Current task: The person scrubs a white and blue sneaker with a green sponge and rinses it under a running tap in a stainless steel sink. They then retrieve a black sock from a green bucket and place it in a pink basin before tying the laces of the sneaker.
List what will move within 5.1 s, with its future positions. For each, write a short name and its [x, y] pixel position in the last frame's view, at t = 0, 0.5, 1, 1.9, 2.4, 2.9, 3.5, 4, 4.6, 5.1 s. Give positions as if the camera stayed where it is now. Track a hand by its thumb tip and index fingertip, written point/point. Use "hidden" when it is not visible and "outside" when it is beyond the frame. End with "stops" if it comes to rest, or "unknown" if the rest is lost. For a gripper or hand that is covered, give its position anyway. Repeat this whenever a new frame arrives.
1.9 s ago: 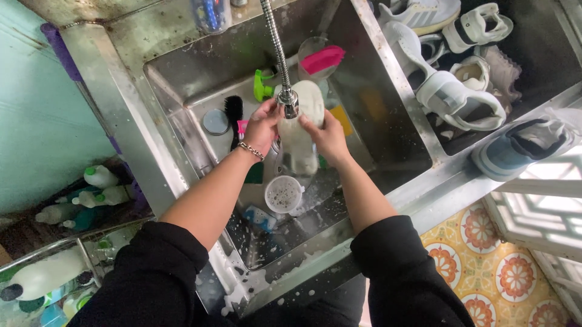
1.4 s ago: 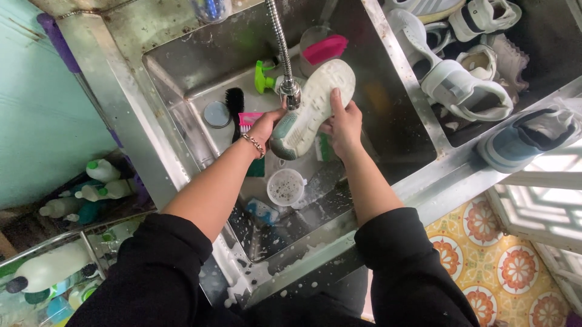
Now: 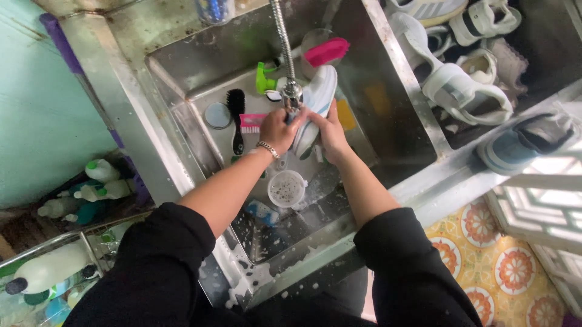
white and blue sneaker without laces: [315, 106] [300, 118] [303, 127] [320, 100] [353, 83] [340, 92] [281, 148] [284, 153] stops
left hand: [309, 111]/[293, 124] [349, 199]/[375, 166] [400, 306]/outside [313, 109]/[298, 121] [322, 92]/[310, 86] [310, 108]/[309, 113] [260, 154]/[265, 147] [272, 152]/[267, 132] [294, 115]/[279, 120] [295, 118]/[281, 113]
right hand: [303, 104]/[332, 92] [294, 121]/[326, 99] [302, 122]/[321, 108] [309, 98]/[326, 104] [325, 97]/[385, 91] [328, 111]/[371, 87] [291, 126]/[294, 132] [272, 143]/[293, 137] stops

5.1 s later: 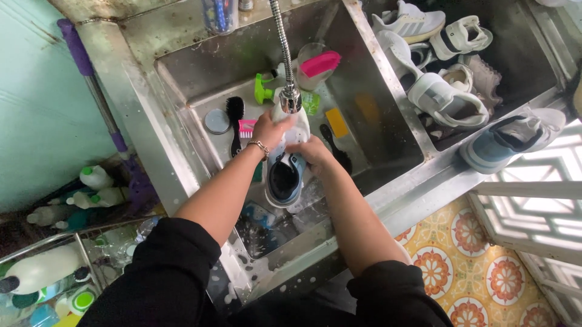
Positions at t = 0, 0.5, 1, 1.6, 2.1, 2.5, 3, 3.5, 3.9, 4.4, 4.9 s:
white and blue sneaker without laces: [288, 150] [291, 148] [292, 144] [291, 146] [299, 130] [297, 123] [290, 132] [296, 123] [326, 104] [319, 115] [304, 111]
left hand: [298, 119]/[284, 116] [304, 123]/[286, 107] [287, 115]/[280, 103] [286, 109]/[281, 98] [302, 119]/[294, 125] [295, 116]/[286, 118] [292, 117]/[285, 125] [299, 116]/[289, 118] [304, 123]/[292, 135] [297, 137]/[300, 150] [283, 120]/[286, 135]
right hand: [279, 147]/[290, 141] [282, 146]/[294, 139] [279, 143]/[293, 137] [279, 136]/[293, 132] [291, 115]/[309, 115] [292, 99]/[304, 100] [292, 122]/[299, 122] [302, 108]/[300, 116] [335, 97]/[339, 105] [327, 92]/[336, 100] [310, 98]/[318, 98]

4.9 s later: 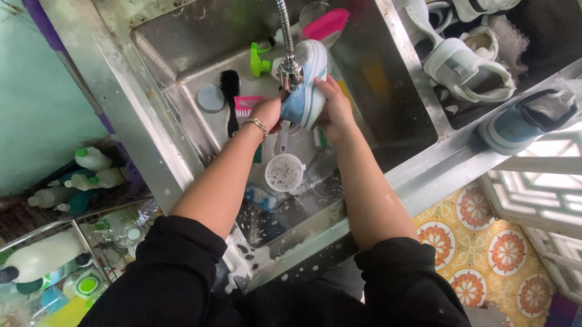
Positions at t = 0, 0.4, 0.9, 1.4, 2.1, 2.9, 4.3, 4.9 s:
white and blue sneaker without laces: [306, 86] [313, 92] [327, 85] [324, 80] [332, 63] [289, 121] [308, 93] [325, 77]
left hand: [283, 97]/[287, 114] [299, 90]/[294, 104] [306, 91]/[304, 101] [292, 91]/[297, 101] [312, 102]/[305, 100] [271, 102]/[263, 101] [299, 100]/[295, 103] [299, 93]/[297, 95]
right hand: [313, 72]/[322, 71] [309, 89]/[321, 91] [306, 83]/[333, 86] [302, 84]/[346, 75] [321, 93]/[360, 60] [287, 106]/[298, 107] [308, 76]/[322, 80] [330, 66]/[349, 64]

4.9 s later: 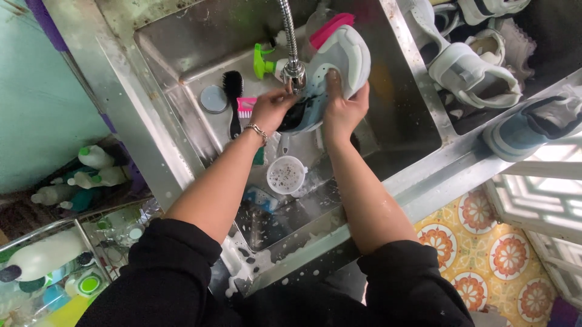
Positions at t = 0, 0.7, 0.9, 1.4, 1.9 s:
white and blue sneaker without laces: [326, 82] [326, 91] [345, 89] [337, 60] [415, 102]
left hand: [299, 97]/[297, 98] [291, 80]/[290, 87] [290, 9]/[275, 18] unknown
right hand: [330, 71]/[350, 69] [339, 82]/[350, 77] [354, 97]/[351, 86] [338, 73]/[358, 50] [426, 112]/[418, 104]

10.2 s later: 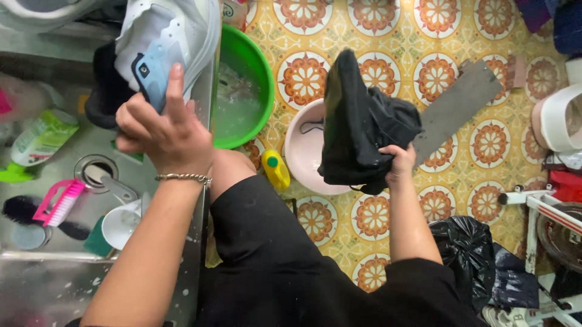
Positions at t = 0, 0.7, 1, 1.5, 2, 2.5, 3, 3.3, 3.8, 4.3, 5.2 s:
white and blue sneaker without laces: [159, 55] [188, 59] [297, 91] [270, 109] hidden hidden hidden hidden hidden hidden hidden
black fabric boot: [364, 127] [315, 154] stops
left hand: [185, 99]/[172, 69] [202, 121]/[194, 86] [289, 147]/[297, 120] [223, 183]/[159, 149] [229, 181]/[163, 141] [230, 171]/[160, 138] outside outside outside outside outside
right hand: [382, 149]/[394, 134] [301, 133]/[305, 120] [293, 126]/[278, 124] [259, 101]/[273, 104] [274, 1]/outside outside outside outside outside [115, 220]/[91, 214] outside

